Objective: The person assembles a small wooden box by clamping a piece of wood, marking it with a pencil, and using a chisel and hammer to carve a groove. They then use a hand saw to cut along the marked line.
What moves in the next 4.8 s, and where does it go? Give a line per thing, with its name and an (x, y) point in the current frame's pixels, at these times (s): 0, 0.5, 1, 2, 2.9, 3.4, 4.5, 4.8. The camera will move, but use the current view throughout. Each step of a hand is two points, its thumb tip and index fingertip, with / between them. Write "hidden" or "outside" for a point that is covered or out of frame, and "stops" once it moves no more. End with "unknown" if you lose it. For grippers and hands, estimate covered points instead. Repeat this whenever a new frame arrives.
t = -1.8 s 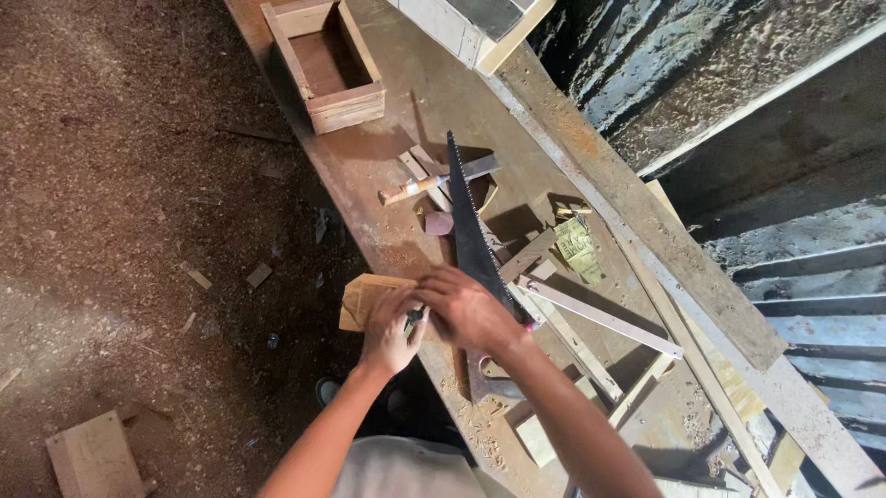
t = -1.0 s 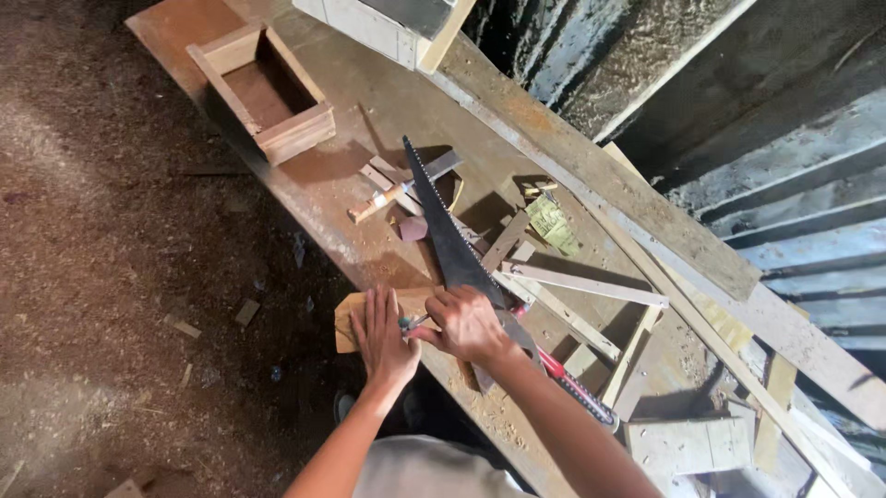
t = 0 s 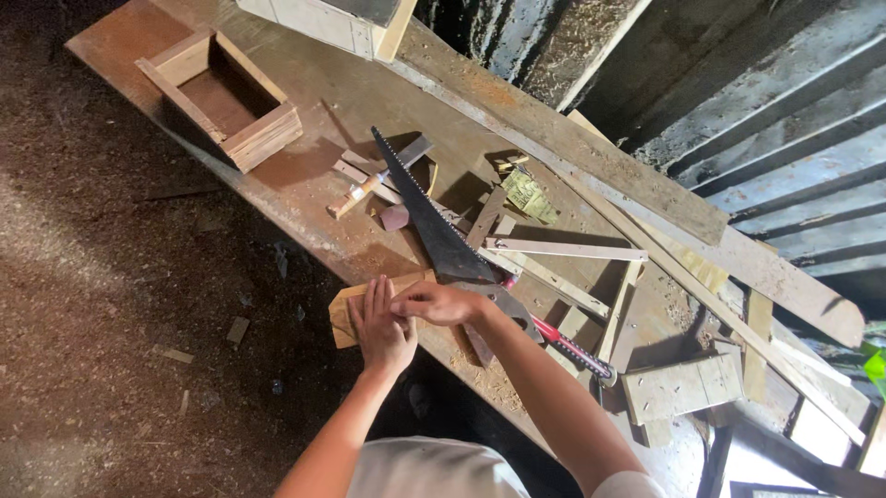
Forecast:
left hand: (404, 311)/(383, 280) (408, 313)/(388, 282) (406, 316)/(395, 288) (416, 314)/(407, 306) (405, 315)/(398, 291) (414, 306)/(403, 303) stops
right hand: (395, 310)/(391, 319) (379, 312)/(392, 330) (369, 304)/(383, 321) (342, 296)/(379, 309) (414, 260)/(417, 285) (428, 329)/(402, 279) (411, 337)/(422, 304) (402, 333)/(417, 312)

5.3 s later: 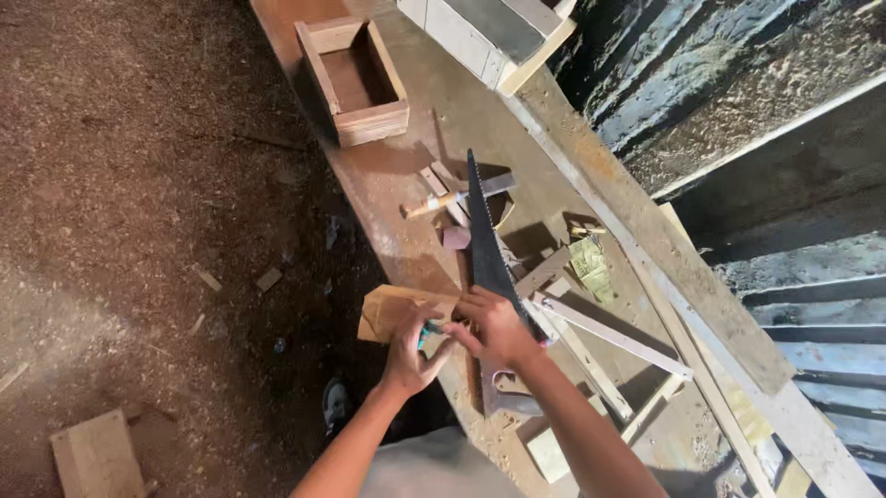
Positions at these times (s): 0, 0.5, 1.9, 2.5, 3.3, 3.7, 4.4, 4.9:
teal C-clamp: (429, 329) (430, 325) (414, 327) (421, 315) (427, 308) (411, 301) (382, 318) (426, 308)
left hand: (452, 337)/(439, 313) (454, 326)/(433, 328) (402, 373)/(432, 285) (397, 358)/(450, 294) (417, 347)/(448, 291) (411, 332)/(442, 291) (407, 335)/(418, 327) (444, 324)/(428, 316)
right hand: (448, 328)/(459, 317) (445, 327)/(464, 318) (422, 330)/(450, 322) (426, 325)/(457, 312) (442, 320)/(474, 286) (387, 310)/(428, 285) (360, 318)/(397, 295) (346, 307)/(369, 311)

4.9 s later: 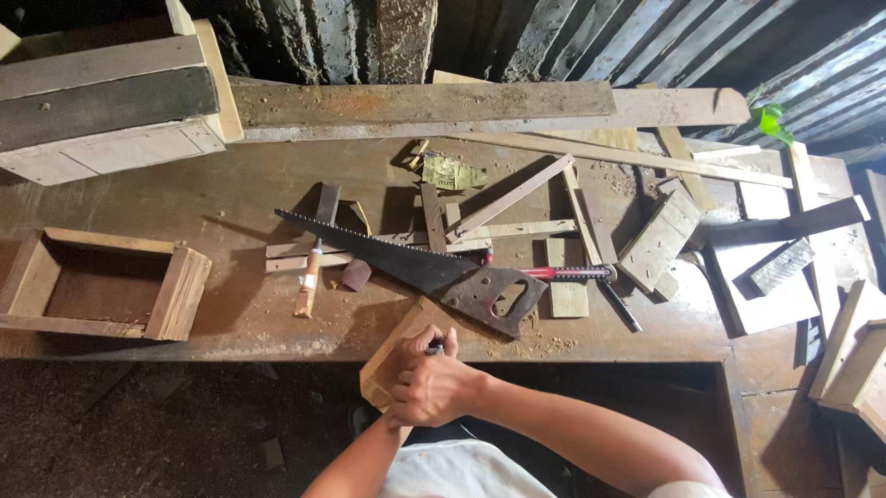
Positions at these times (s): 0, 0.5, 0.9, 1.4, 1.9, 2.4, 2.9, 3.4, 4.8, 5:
teal C-clamp: (435, 347) (431, 348) (426, 363) (430, 374) (430, 369) (430, 364) (442, 364) (437, 361) (415, 364) (415, 366)
left hand: (456, 337)/(440, 347) (453, 337)/(438, 343) (426, 357)/(424, 334) (426, 337)/(435, 327) (437, 398)/(430, 332) (439, 405)/(429, 339) (448, 404)/(435, 357) (443, 400)/(432, 320) (438, 352)/(417, 367) (435, 355)/(420, 355)
right hand: (397, 429)/(411, 406) (391, 416)/(411, 401) (413, 415)/(424, 338) (428, 369)/(453, 300) (428, 371)/(432, 330) (443, 362)/(443, 326) (456, 365)/(461, 326) (445, 368)/(463, 334) (474, 301)/(459, 329) (473, 293)/(459, 330)

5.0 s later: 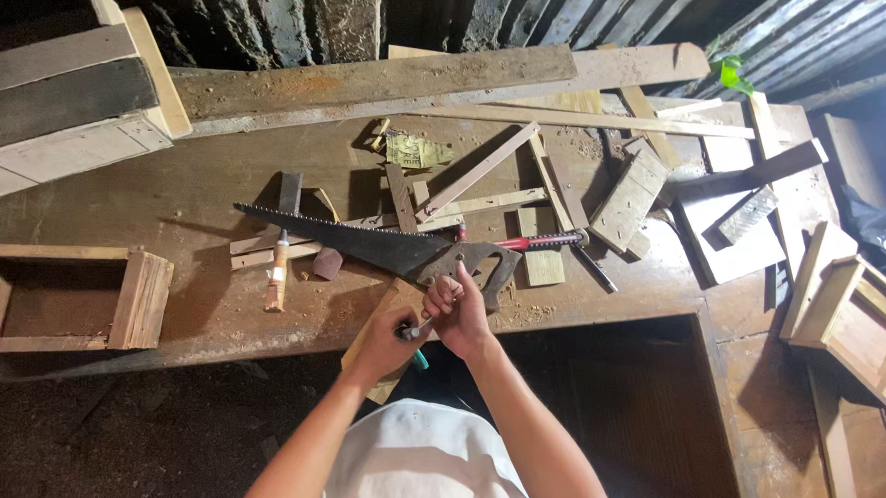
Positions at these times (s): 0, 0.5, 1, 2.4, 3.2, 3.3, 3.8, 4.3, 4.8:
teal C-clamp: (413, 340) (423, 339) (404, 340) (407, 330) (407, 323) (406, 320) (408, 322) stops
left hand: (431, 328)/(416, 329) (428, 364)/(423, 313) (434, 386)/(433, 380) (441, 363)/(447, 343) (432, 349)/(438, 335) (434, 348)/(446, 328) (438, 356)/(437, 355) (445, 357)/(449, 356) (442, 357)/(447, 358)
right hand: (462, 263)/(452, 300) (487, 268)/(471, 310) (475, 275)/(456, 317) (476, 285)/(455, 303) (478, 292)/(461, 303) (476, 290)/(458, 303) (428, 329)/(452, 305) (418, 335)/(446, 318) (421, 335)/(440, 320)

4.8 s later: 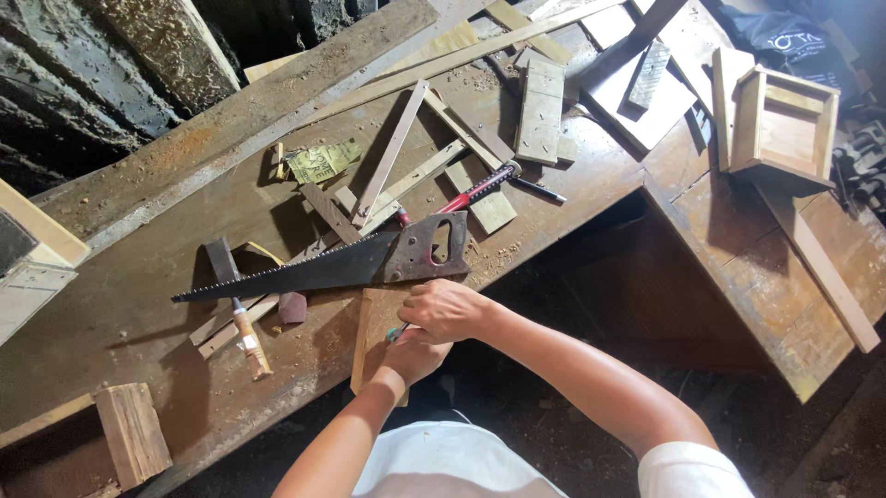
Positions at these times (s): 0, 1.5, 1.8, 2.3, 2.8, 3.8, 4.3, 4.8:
hand saw with dark blade: (341, 266) (341, 266) (341, 266) (341, 266) (341, 266) (341, 266) (322, 266) (389, 247)
left hand: (440, 347)/(445, 344) (440, 350)/(440, 347) (445, 347)/(437, 328) (442, 343)/(440, 319) (436, 334)/(435, 324) (436, 342)/(430, 345) (439, 318)/(424, 320) (450, 297)/(442, 299)
right hand: (403, 344)/(415, 320) (427, 256)/(434, 295) (450, 261)/(440, 303) (447, 269)/(440, 303) (445, 283)/(437, 304) (434, 280)/(438, 278) (429, 288)/(424, 266) (460, 284)/(453, 266)

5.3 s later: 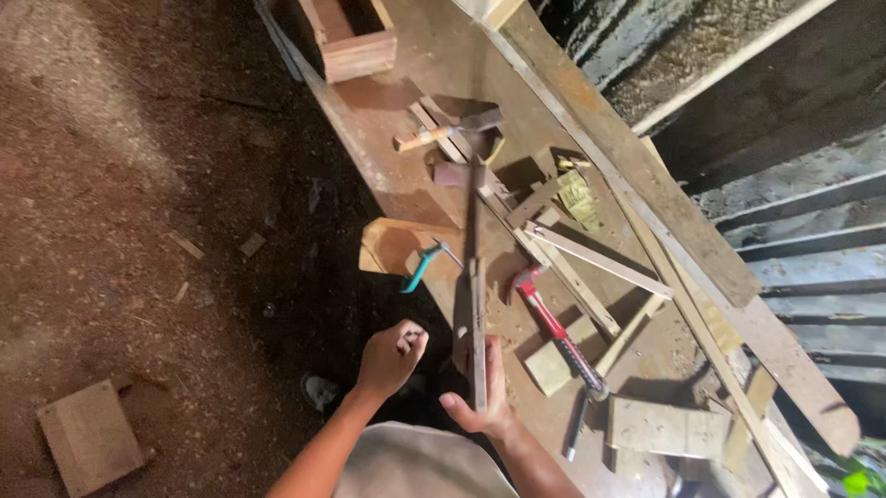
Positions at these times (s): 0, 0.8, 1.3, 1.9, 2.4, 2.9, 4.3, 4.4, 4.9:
hand saw with dark blade: (476, 270) (373, 295) (367, 290) (347, 280) (347, 284) (341, 291) (338, 266) (341, 267) (343, 274)
small white pencil stub: (411, 339) hidden hidden hidden (355, 301) (356, 312) (344, 311) (344, 312) (361, 295)
left hand: (426, 336)/(418, 338) (370, 307)/(363, 302) (369, 291)/(360, 289) (370, 290)/(364, 291) (370, 289)/(363, 289) (364, 311)/(366, 300) (351, 297)/(351, 300) (353, 299)/(354, 300) (368, 289)/(367, 299)
right hand: (446, 397)/(468, 349) (446, 367)/(450, 363) (450, 374)/(455, 370) (422, 354)/(437, 361) (431, 360)/(444, 370) (419, 362)/(438, 374) (433, 357)/(451, 362) stops

